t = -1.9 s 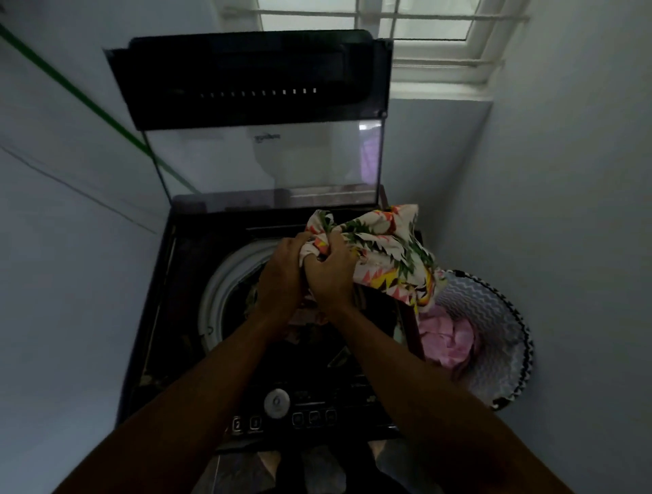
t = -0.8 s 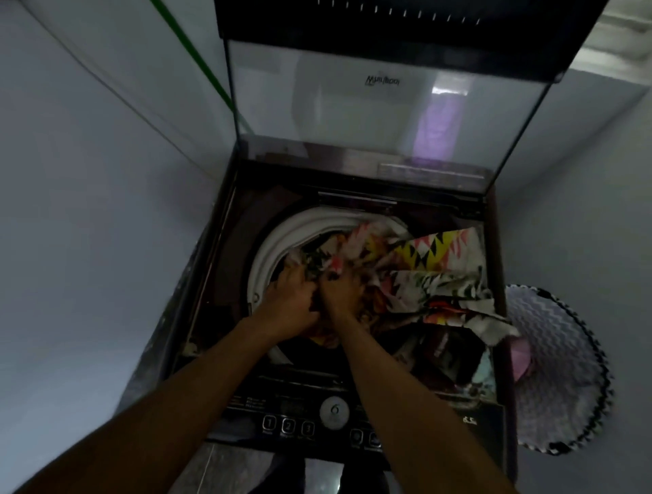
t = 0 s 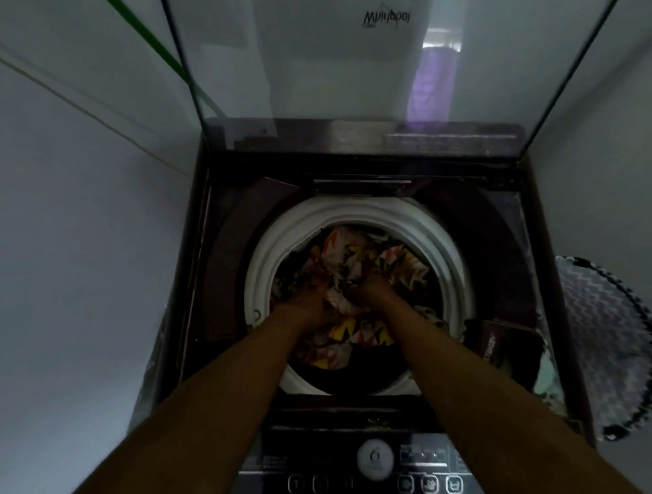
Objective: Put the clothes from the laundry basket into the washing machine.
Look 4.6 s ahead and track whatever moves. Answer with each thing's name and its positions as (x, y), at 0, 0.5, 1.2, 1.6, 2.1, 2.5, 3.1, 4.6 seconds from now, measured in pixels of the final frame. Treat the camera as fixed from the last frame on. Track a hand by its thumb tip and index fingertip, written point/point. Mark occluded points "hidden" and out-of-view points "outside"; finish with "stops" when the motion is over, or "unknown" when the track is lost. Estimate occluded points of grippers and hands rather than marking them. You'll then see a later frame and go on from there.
multicolored patterned cloth: (346, 297) (342, 292) (314, 270) stops
pink cloth: (569, 344) (569, 344) (569, 344) (569, 344) (569, 344) (548, 341) (573, 342) outside
left hand: (346, 304)/(326, 271) (327, 286)/(312, 268) (354, 254)/(359, 248) (504, 239)/(509, 228) (647, 316)/(644, 297) (583, 312)/(586, 294) (597, 319)/(596, 301) (595, 283)/outside
right hand: (337, 285)/(361, 260) (339, 269)/(355, 261) (387, 252)/(391, 266) (541, 246)/(535, 239) (582, 319)/(577, 318) (544, 332)/(538, 329) (572, 306)/(576, 297) unknown

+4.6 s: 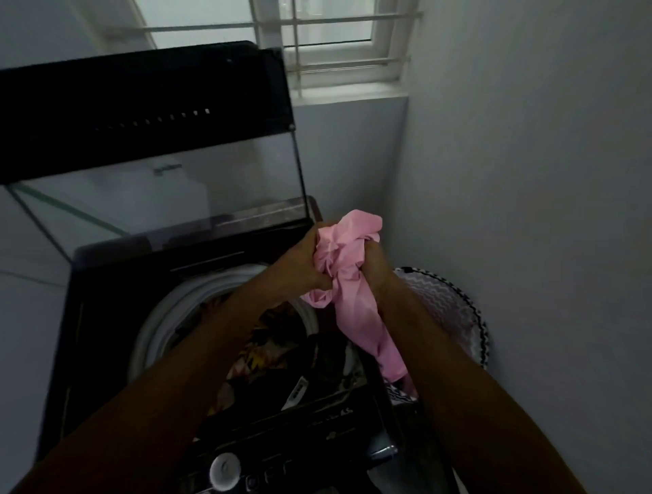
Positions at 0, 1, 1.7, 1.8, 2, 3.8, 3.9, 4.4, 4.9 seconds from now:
pink cloth: (351, 285) (307, 334) (351, 340) (351, 340) (336, 316) (302, 313) (309, 311) (295, 305) (306, 308)
left hand: (326, 288)/(336, 232) (270, 306)/(284, 290) (391, 323)/(396, 290) (393, 333)/(398, 290) (394, 339)/(398, 299) (242, 348)/(238, 312) (257, 337)/(249, 303) (342, 312)/(342, 281) (363, 311)/(359, 273)

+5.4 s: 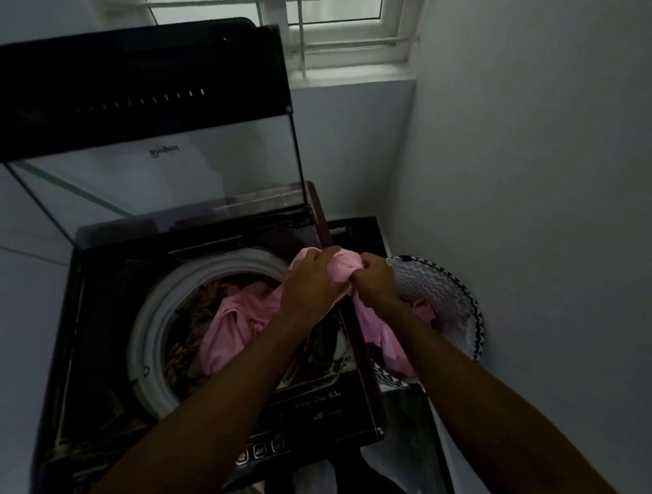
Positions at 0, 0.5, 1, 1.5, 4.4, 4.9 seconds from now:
pink cloth: (301, 290) (290, 295) (268, 310) (269, 315) (273, 307) (265, 320)
left hand: (350, 281)/(336, 251) (265, 282)/(253, 251) (191, 313)/(184, 286) (191, 321)/(197, 308) (207, 323)/(215, 301) (275, 287)/(276, 281)
right hand: (352, 277)/(353, 275) (274, 271)/(273, 272) (204, 311)/(197, 302) (196, 315)/(201, 316) (216, 337)/(214, 328) (284, 273)/(292, 259)

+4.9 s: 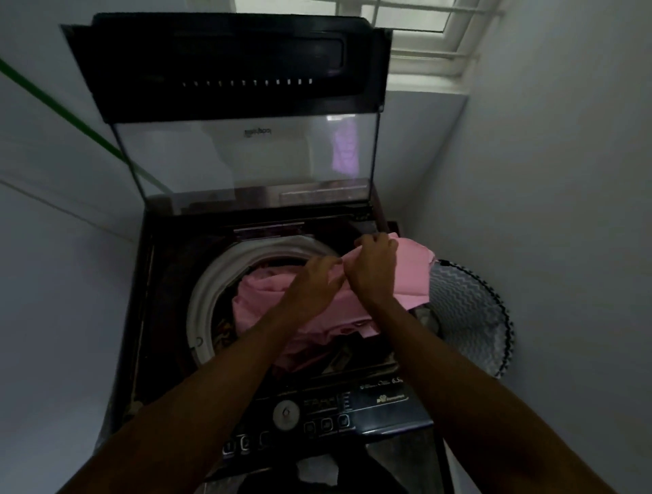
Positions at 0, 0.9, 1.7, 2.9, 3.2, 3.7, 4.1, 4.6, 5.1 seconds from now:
pink cloth: (336, 304) (315, 295) (295, 300) (290, 315) (289, 318) (296, 288) stops
left hand: (348, 274)/(342, 269) (339, 281)/(324, 252) (285, 319)/(275, 280) (285, 295)/(277, 274) (287, 305)/(277, 280) (293, 285)/(297, 278) (338, 267)/(341, 259) (422, 268)/(430, 265) (442, 301)/(439, 296)
right hand: (351, 262)/(358, 250) (319, 251)/(333, 241) (268, 314)/(282, 279) (282, 296)/(287, 275) (282, 310)/(289, 280) (302, 291)/(308, 283) (344, 265)/(349, 261) (426, 272)/(426, 268) (457, 312)/(454, 313)

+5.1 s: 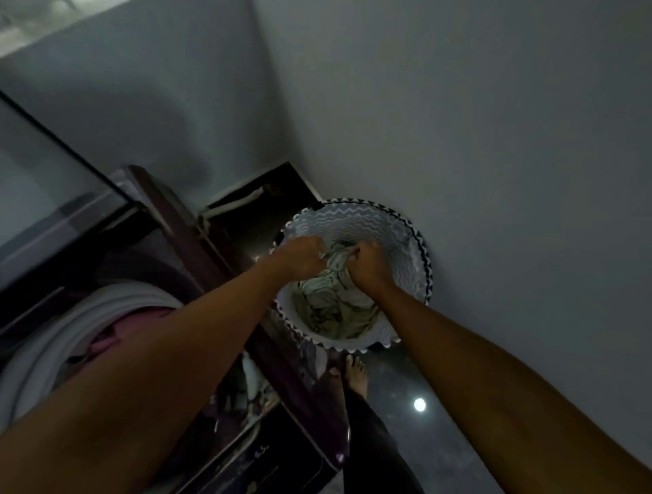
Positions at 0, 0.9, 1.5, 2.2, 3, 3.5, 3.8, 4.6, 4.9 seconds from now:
cream floral sheet: (334, 295) (337, 286) (344, 274) (341, 274) outside (69, 346) (121, 331) (90, 359) (151, 313)
left hand: (325, 263)/(323, 254) (319, 271)/(316, 253) (342, 268)/(332, 230) (343, 245)/(335, 199) outside (29, 407)/outside (35, 422)/(56, 389) (138, 316)/(110, 267) (241, 299)/(212, 231)
right hand: (355, 259)/(354, 258) (329, 273)/(346, 269) (363, 243)/(363, 244) (335, 220)/(346, 224) outside outside (41, 418)/(35, 413) (128, 270)/(129, 287) (213, 244)/(249, 253)

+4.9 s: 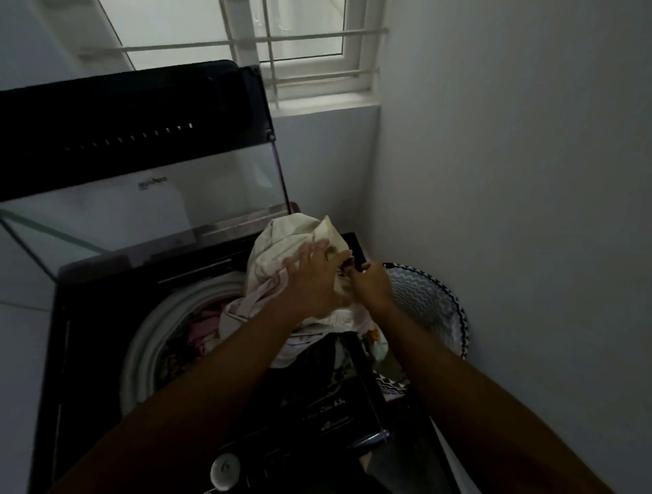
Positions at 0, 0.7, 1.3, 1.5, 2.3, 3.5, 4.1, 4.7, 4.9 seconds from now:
cream floral sheet: (297, 287) (301, 285) (292, 310) (284, 314) (275, 322) (279, 320) (287, 325) (279, 334) (279, 335)
left hand: (352, 298)/(346, 252) (353, 324)/(334, 266) (291, 320)/(264, 278) (257, 342)/(227, 287) (239, 342)/(240, 317) (328, 315)/(325, 281) (242, 323)/(227, 298) (198, 389)/(198, 365) (203, 379)/(207, 372)
right hand: (343, 261)/(354, 275) (343, 269)/(351, 282) (274, 264)/(293, 272) (241, 279)/(252, 295) (232, 333)/(228, 332) (308, 282)/(332, 275) (224, 297)/(230, 297) (187, 388)/(211, 370) (210, 383)/(215, 365)

